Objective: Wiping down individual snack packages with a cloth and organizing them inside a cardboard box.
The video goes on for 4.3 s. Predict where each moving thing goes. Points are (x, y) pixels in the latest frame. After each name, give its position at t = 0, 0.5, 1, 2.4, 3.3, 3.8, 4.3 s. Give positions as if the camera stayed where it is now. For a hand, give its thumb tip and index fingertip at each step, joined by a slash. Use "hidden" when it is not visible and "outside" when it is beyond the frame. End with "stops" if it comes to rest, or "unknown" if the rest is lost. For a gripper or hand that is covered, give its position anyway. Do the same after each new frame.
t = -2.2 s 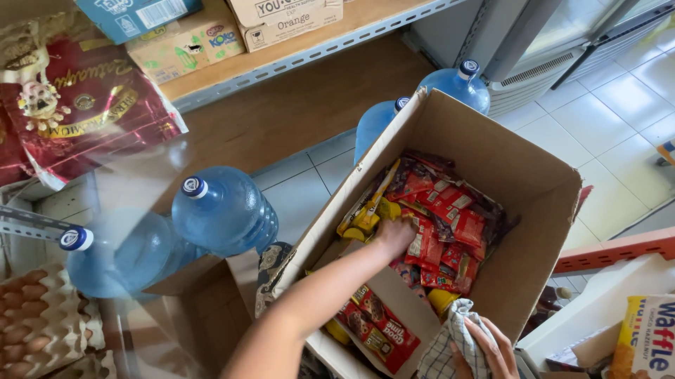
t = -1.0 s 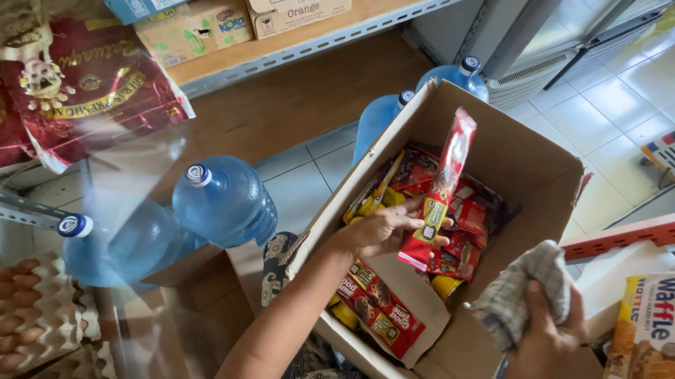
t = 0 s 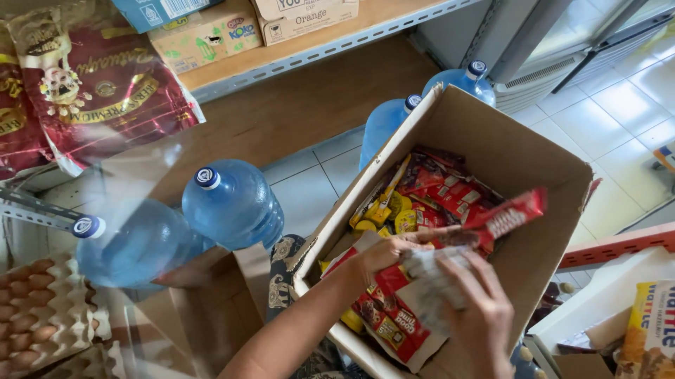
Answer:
checkered grey-white cloth: (430, 282) (396, 306) (403, 294) (505, 266) (393, 295) (409, 310) (450, 274)
long red Good Time cookie pack: (472, 234) (431, 252) (427, 254) (424, 279) (412, 235) (421, 250) (425, 271)
left hand: (430, 247)/(454, 228) (421, 232)/(447, 230) (416, 237)/(436, 238) (437, 262)/(458, 250) (403, 229)/(431, 228) (409, 231)/(431, 219) (421, 250)/(431, 232)
right hand: (438, 290)/(443, 258) (408, 319)/(397, 281) (413, 302)/(416, 269) (510, 265)/(526, 239) (397, 297)/(399, 266) (408, 307)/(414, 273) (454, 277)/(460, 250)

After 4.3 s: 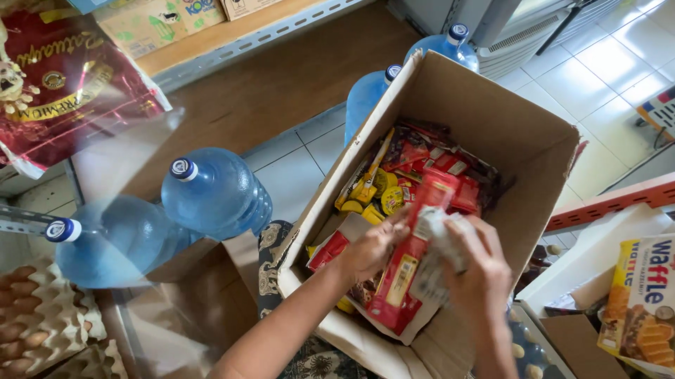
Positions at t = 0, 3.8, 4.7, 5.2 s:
checkered grey-white cloth: (437, 253) hidden (379, 312) (395, 316)
long red Good Time cookie pack: (412, 251) (409, 236) stops
long red Good Time cookie pack: hidden (437, 291) (407, 295) (391, 296)
left hand: (407, 230)/(417, 210) (426, 275)/(425, 273) unknown

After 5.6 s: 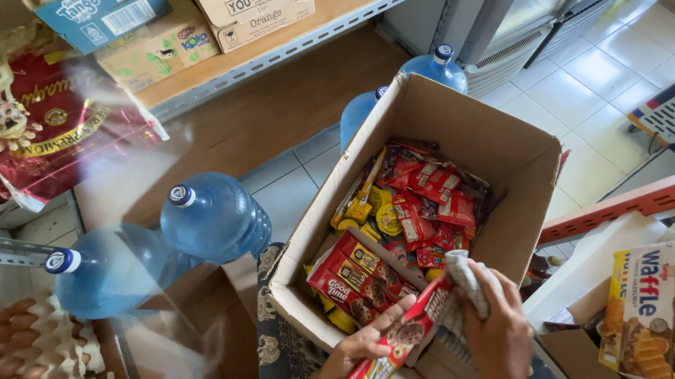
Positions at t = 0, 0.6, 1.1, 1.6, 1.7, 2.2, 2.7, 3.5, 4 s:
checkered grey-white cloth: (462, 300) (420, 350) (393, 330) (352, 372) (360, 353) (364, 353) (374, 347) (449, 292) (422, 359)
long red Good Time cookie pack: (405, 335) (377, 299) (382, 315) (361, 294) (356, 289) (344, 291) (374, 302) (397, 332) (412, 309)
left hand: (379, 349)/(412, 300) (368, 298)/(369, 258) (364, 317)/(385, 306) (342, 280)/(366, 251) (339, 277)/(365, 253) (326, 279)/(338, 252) (353, 298)/(377, 285) (381, 308)/(405, 301) (399, 299)/(412, 284)
right hand: (459, 306)/(464, 266) (417, 365)/(418, 340) (407, 333)/(403, 304) (371, 376)/(356, 358) (377, 370)/(357, 352) (383, 363)/(369, 334) (390, 354)/(381, 325) (448, 295)/(451, 259) (446, 351)/(440, 331)

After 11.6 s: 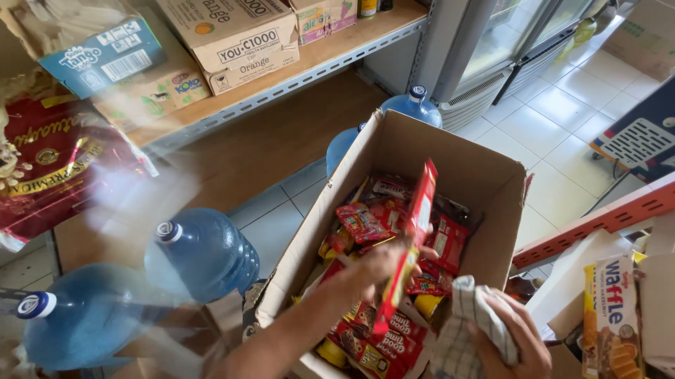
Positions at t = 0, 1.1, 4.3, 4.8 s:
checkered grey-white cloth: hidden (476, 291) hidden (423, 301)
long red Good Time cookie pack: (407, 248) (415, 330) (361, 292) (398, 309)
left hand: (412, 227)/(432, 233) (423, 294)/(447, 292) (325, 238)/(363, 228) (384, 280)/(414, 266)

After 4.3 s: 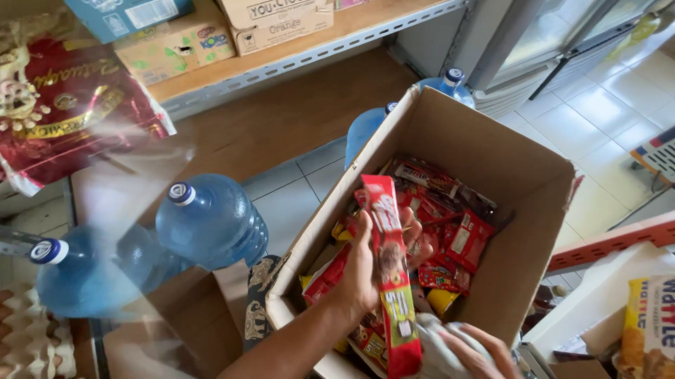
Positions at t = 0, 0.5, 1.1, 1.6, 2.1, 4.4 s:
checkered grey-white cloth: hidden (462, 290) (445, 339) (461, 273) hidden hidden
long red Good Time cookie pack: (392, 274) (433, 295) (388, 269) (402, 313) (404, 282) hidden
left hand: (360, 215)/(399, 209) (424, 264)/(452, 253) (365, 215)/(394, 202) (409, 253)/(458, 260) (408, 245)/(422, 242) (420, 242)/(434, 224)

